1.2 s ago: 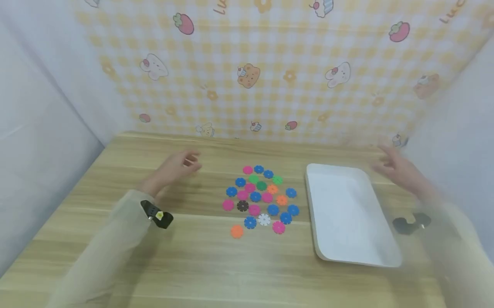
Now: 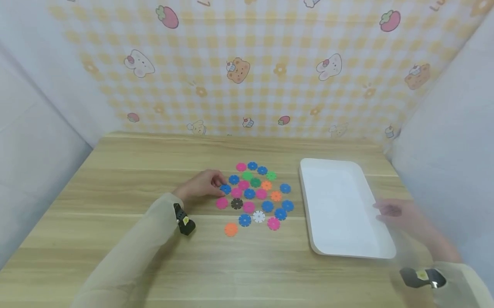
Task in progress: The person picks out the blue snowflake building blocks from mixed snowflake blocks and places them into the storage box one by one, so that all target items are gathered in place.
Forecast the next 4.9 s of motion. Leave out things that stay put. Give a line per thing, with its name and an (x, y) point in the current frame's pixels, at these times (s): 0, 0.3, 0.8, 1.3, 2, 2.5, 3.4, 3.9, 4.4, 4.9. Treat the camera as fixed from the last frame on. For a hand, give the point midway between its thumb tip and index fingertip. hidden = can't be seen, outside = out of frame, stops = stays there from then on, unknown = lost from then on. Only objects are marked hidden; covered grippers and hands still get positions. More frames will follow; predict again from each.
blue snowflake block: (225, 189) (225, 188) (237, 180) (278, 183) (324, 200) (319, 209) (315, 211) stops
left hand: (222, 190) (222, 188) (232, 178) (274, 180) (324, 195) (321, 204) (316, 207) (313, 195) (288, 201) (288, 205)

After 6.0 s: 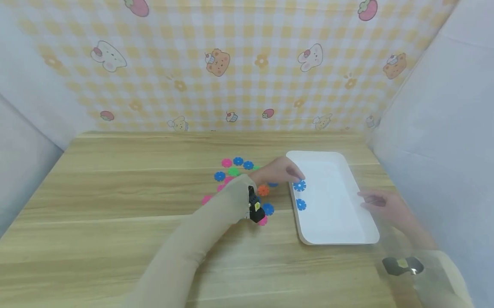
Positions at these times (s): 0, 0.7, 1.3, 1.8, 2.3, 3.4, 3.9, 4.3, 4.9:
blue snowflake block: (273, 184) (273, 184) (273, 184) (273, 184) (273, 184) (273, 181) (278, 179) (298, 173) (303, 177)
left hand: (299, 180) (301, 185) (291, 182) (299, 179) (273, 180) (272, 182) (279, 173) (299, 168) (305, 174)

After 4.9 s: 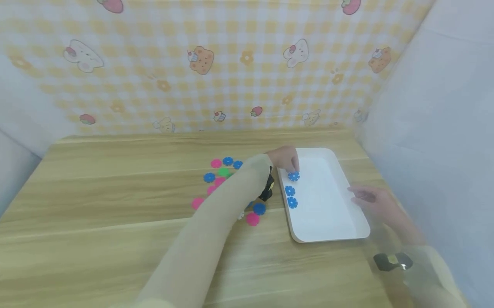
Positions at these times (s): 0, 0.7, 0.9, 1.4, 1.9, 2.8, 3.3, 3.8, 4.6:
blue snowflake block: (238, 164) (238, 164) (238, 164) (238, 164) (238, 164) (239, 165) (240, 164) (249, 159) (289, 160)
left hand: (295, 172) (284, 171) (283, 172) (287, 165) (247, 156) (235, 166) (236, 166) (246, 156) (288, 155)

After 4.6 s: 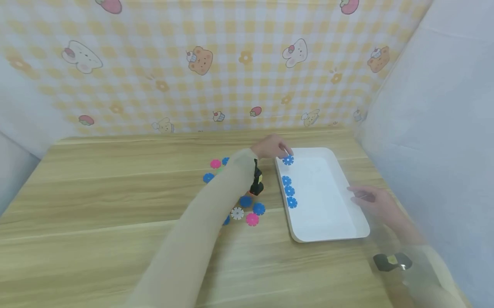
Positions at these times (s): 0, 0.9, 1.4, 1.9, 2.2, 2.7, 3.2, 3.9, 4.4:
blue snowflake block: (288, 160) (285, 170) stops
blue snowflake block: (226, 161) (226, 161) (226, 161) (226, 161) (226, 161) (228, 161) (228, 160) (250, 153) (278, 153)
left hand: (287, 155) (284, 165) (278, 163) (280, 152) (253, 149) (228, 161) (226, 162) (250, 150) (276, 149)

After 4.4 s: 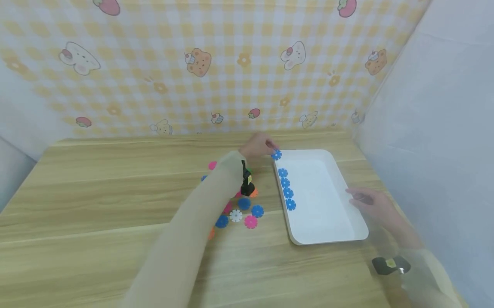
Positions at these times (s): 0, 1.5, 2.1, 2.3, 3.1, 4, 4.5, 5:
blue snowflake block: (276, 155) (281, 163) stops
left hand: (274, 151) (275, 156) (275, 158) (275, 158) (280, 150) (205, 174) (203, 180) (203, 179)

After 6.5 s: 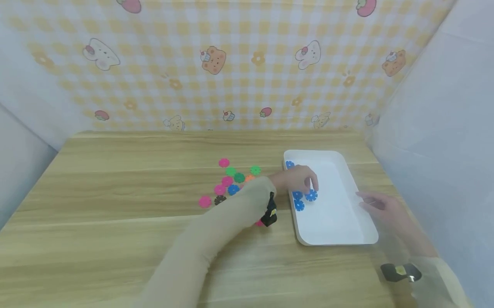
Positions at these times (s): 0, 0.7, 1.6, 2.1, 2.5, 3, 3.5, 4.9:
blue snowflake block: (311, 195) (313, 204) stops
blue snowflake block: (233, 190) (233, 190) (233, 190) (233, 190) (233, 190) (234, 189) (235, 189) (311, 187)
left hand: (312, 192) (312, 201) (282, 171) (233, 180) (231, 190) (231, 191) (232, 190) (309, 182)

